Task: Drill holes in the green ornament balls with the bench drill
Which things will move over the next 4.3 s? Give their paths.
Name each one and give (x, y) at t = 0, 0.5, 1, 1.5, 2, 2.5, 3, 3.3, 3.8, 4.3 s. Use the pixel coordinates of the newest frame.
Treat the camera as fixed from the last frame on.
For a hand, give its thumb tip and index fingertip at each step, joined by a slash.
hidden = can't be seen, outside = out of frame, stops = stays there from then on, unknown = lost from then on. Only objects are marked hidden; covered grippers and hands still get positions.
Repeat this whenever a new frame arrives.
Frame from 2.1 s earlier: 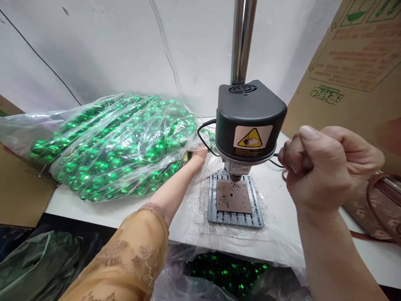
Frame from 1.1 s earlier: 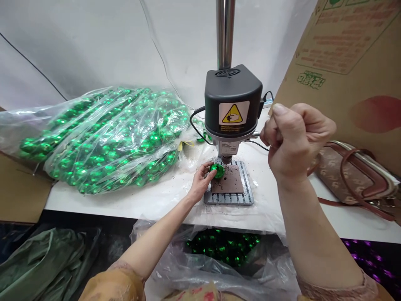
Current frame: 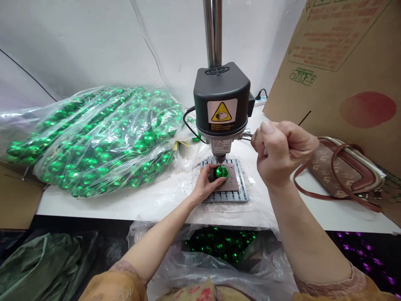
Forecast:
shiny green ornament ball: (221, 173) (221, 172) (221, 173) (221, 173) (221, 235) hidden hidden hidden hidden hidden
shiny green ornament ball: hidden hidden hidden hidden hidden hidden (196, 147) (199, 165) (213, 169) (220, 171)
metal drill feed lever: (248, 135) (247, 136) (248, 138) (247, 135) (246, 130) (244, 127) (244, 127) (246, 129) stops
left hand: (227, 178)/(219, 167) (226, 178)/(219, 167) (226, 178)/(219, 167) (226, 178)/(220, 167) (229, 253)/(225, 226) unknown
right hand: (264, 122)/(275, 153) (261, 141)/(274, 163) (257, 152)/(273, 170) (262, 126)/(270, 156) (259, 94)/(271, 123) (259, 94)/(269, 122) (260, 94)/(267, 126) (260, 94)/(269, 126) (263, 92)/(271, 127) (268, 89)/(272, 126)

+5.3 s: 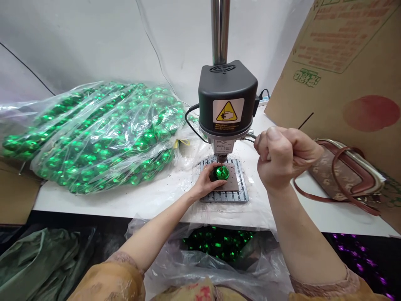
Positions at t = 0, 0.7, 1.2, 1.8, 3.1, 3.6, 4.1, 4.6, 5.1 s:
shiny green ornament ball: (222, 173) (222, 173) (222, 174) (223, 243) hidden hidden hidden hidden hidden
shiny green ornament ball: hidden hidden hidden hidden (192, 152) (198, 168) (213, 170) (218, 170) (221, 174)
left hand: (226, 182)/(222, 165) (226, 182)/(222, 166) (227, 181)/(221, 166) (226, 259)/(235, 243) (190, 142)/(195, 143) (194, 162)/(197, 161) (214, 172)/(207, 165) (222, 177)/(216, 165) (226, 180)/(218, 168)
right hand: (269, 131)/(280, 161) (262, 150)/(275, 170) (265, 135)/(275, 163) (269, 105)/(279, 137) unknown

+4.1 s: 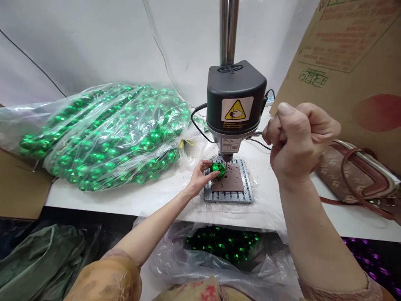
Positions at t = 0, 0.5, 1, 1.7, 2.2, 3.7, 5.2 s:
shiny green ornament ball: (218, 170) (223, 170) (227, 173) (226, 172) (226, 172) hidden hidden
clear plastic bag of green balls: (113, 137) (113, 137) (113, 137) (113, 137) (113, 137) (113, 137) (111, 129)
left hand: (219, 171)/(212, 164) (227, 176)/(221, 164) (232, 180)/(223, 168) (232, 177)/(225, 167) (231, 177)/(224, 167) (182, 171)/(175, 161) (158, 136)/(160, 134)
right hand: (280, 107)/(288, 140) (283, 106)/(289, 140) (284, 107)/(290, 141) (278, 129)/(291, 158) (271, 147)/(283, 168) (280, 102)/(286, 132) (279, 104)/(286, 136)

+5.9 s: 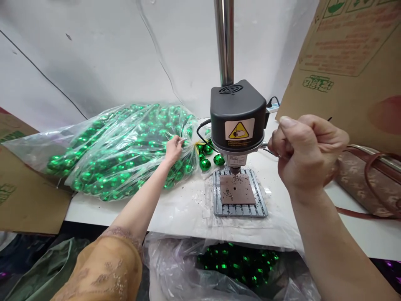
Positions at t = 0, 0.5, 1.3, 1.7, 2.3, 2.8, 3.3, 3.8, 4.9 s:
shiny green ornament ball: (205, 165) (205, 165) (204, 161) (214, 178) (231, 182) (237, 185) stops
left hand: (183, 140)/(184, 143) (181, 135)/(183, 136) (209, 163)/(208, 155) (214, 174)/(212, 166) (232, 184)/(228, 171) (242, 190)/(234, 176) stops
right hand: (281, 120)/(292, 152) (282, 121)/(293, 153) (283, 121)/(296, 154) (284, 122)/(296, 153) (289, 121)/(294, 151) (292, 122)/(297, 153) (286, 140)/(300, 170) (283, 155)/(298, 179) (280, 129)/(293, 159)

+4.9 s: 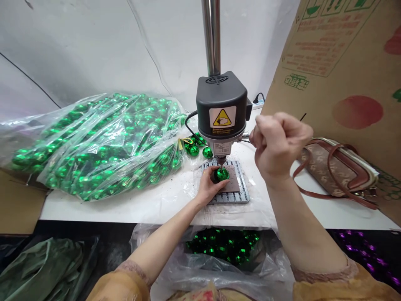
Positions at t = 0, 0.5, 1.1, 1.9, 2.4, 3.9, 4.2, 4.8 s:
shiny green ornament ball: (221, 175) (224, 247) hidden hidden hidden hidden hidden hidden
shiny green ornament ball: (207, 153) (207, 153) (205, 158) (220, 173) (222, 174) (222, 173) (216, 187) hidden
left hand: (228, 180)/(220, 168) (219, 214)/(221, 203) (206, 157)/(204, 152) (224, 179)/(219, 167) (228, 181)/(222, 168) (228, 181)/(222, 169) (227, 194)/(217, 183) (200, 167)/(204, 163)
right hand: (257, 119)/(267, 147) (256, 97)/(266, 128) (258, 97)/(267, 129) (258, 100)/(269, 130) (260, 114)/(272, 144) (254, 150)/(269, 171) (258, 107)/(269, 137) (259, 110)/(266, 140)

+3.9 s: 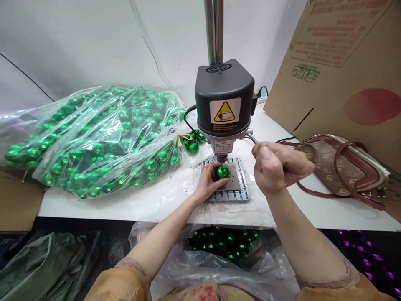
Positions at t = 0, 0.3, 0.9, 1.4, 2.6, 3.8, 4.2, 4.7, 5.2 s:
shiny green ornament ball: (222, 172) (216, 187) hidden hidden hidden hidden hidden hidden hidden
shiny green ornament ball: (194, 147) (194, 147) (194, 147) (197, 148) (224, 173) (223, 172) (223, 172) (221, 172) (222, 239)
metal drill feed lever: (251, 137) (250, 133) (249, 132) (251, 129) (251, 134) (251, 136) (252, 137) (250, 132) (250, 129)
left hand: (229, 179)/(223, 167) (227, 194)/(217, 182) (200, 165)/(204, 161) (202, 146)/(197, 144) (229, 180)/(221, 166) (229, 180)/(220, 167) (228, 180)/(220, 167) (228, 179)/(220, 166) (228, 249)/(233, 228)
right hand: (260, 150)/(274, 172) (267, 100)/(277, 135) (267, 103)/(274, 138) (267, 102)/(276, 139) (274, 107)/(276, 140) (264, 145)/(277, 166) (260, 153)/(277, 171) (262, 108)/(273, 140) (262, 90)/(274, 122)

